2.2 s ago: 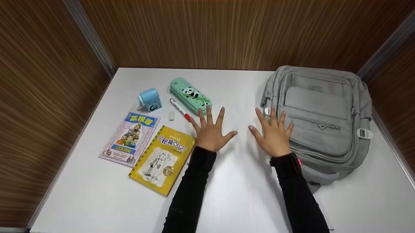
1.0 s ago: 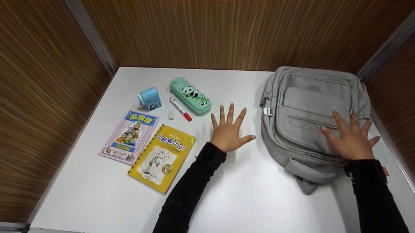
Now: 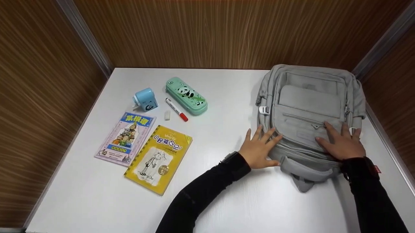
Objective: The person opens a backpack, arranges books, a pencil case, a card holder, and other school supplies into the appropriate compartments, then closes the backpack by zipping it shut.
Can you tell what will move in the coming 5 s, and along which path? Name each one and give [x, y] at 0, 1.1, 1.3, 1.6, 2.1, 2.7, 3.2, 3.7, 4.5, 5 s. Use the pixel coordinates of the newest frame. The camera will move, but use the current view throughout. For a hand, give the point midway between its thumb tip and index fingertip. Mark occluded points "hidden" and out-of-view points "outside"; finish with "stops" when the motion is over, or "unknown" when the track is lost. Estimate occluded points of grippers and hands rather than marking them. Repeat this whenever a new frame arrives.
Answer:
grey backpack: [310, 120] [301, 121] [298, 121] [292, 122] [286, 121] [283, 120] [282, 121] stops
left hand: [284, 148] [252, 135] [247, 133] [238, 129] [234, 126] [278, 159] [266, 157] [254, 153] unknown
right hand: [325, 128] [308, 133] [304, 135] [295, 138] [294, 134] [309, 110] [307, 119] [304, 125] [322, 150] [318, 163]

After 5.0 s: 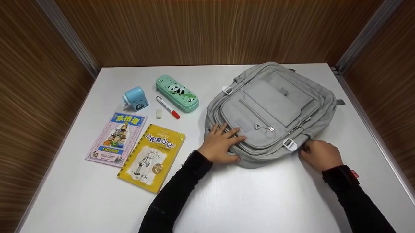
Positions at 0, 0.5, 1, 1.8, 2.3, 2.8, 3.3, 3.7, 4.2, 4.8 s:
right hand: [308, 152] [307, 156] [286, 163] [264, 165] [280, 166] [287, 168] [278, 165] [265, 162] [252, 161] [260, 161]

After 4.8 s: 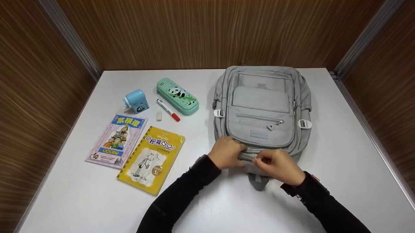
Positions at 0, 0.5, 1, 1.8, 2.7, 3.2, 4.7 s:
grey backpack: [262, 116] [262, 117] [261, 118] [263, 118] [262, 119] [264, 119] [266, 124]
left hand: [248, 158] [231, 146] [235, 149] [241, 150] [235, 136] [245, 142] [233, 129]
right hand: [259, 163] [272, 165] [259, 164] [239, 164] [254, 164] [252, 163] [242, 156]

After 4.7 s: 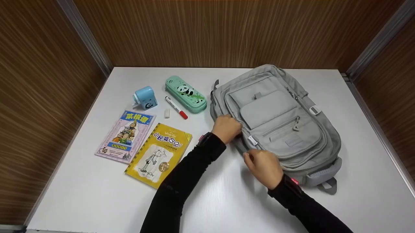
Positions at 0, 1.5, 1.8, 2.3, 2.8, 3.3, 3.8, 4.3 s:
grey backpack: [275, 124] [273, 124] [272, 124] [272, 123] [268, 121] [261, 120] stops
left hand: [241, 128] [238, 128] [255, 134] [266, 146] [257, 139] [241, 125] [256, 139] [258, 154]
right hand: [249, 155] [253, 149] [290, 132] [303, 133] [304, 142] [284, 147] [277, 146] [268, 158]

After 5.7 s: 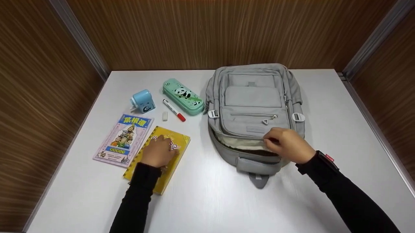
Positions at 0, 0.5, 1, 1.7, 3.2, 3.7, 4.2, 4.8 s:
yellow book: [158, 160] [158, 160] [158, 159] [165, 160] [249, 127] [248, 125] [248, 123] [248, 127]
left hand: [179, 144] [159, 153] [156, 158] [156, 147] [235, 109] unknown
right hand: [268, 140] [273, 120] [278, 101] [278, 99] [276, 104] [276, 108] [277, 105] [274, 108]

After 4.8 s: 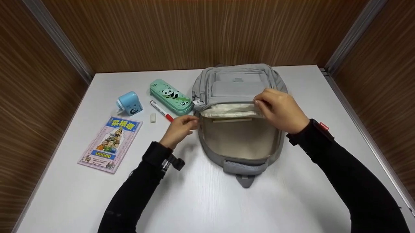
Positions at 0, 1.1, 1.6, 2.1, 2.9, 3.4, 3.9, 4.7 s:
pink illustrated book: [111, 144] [113, 143] [118, 145] [123, 134] [208, 146] [230, 127] [234, 120] hidden
left hand: [200, 119] [112, 143] [107, 149] [108, 137] [194, 137] [220, 111] [220, 102] [205, 122]
right hand: [259, 102] [259, 102] [256, 101] [256, 101] [256, 99] [257, 103] [258, 105] [255, 121]

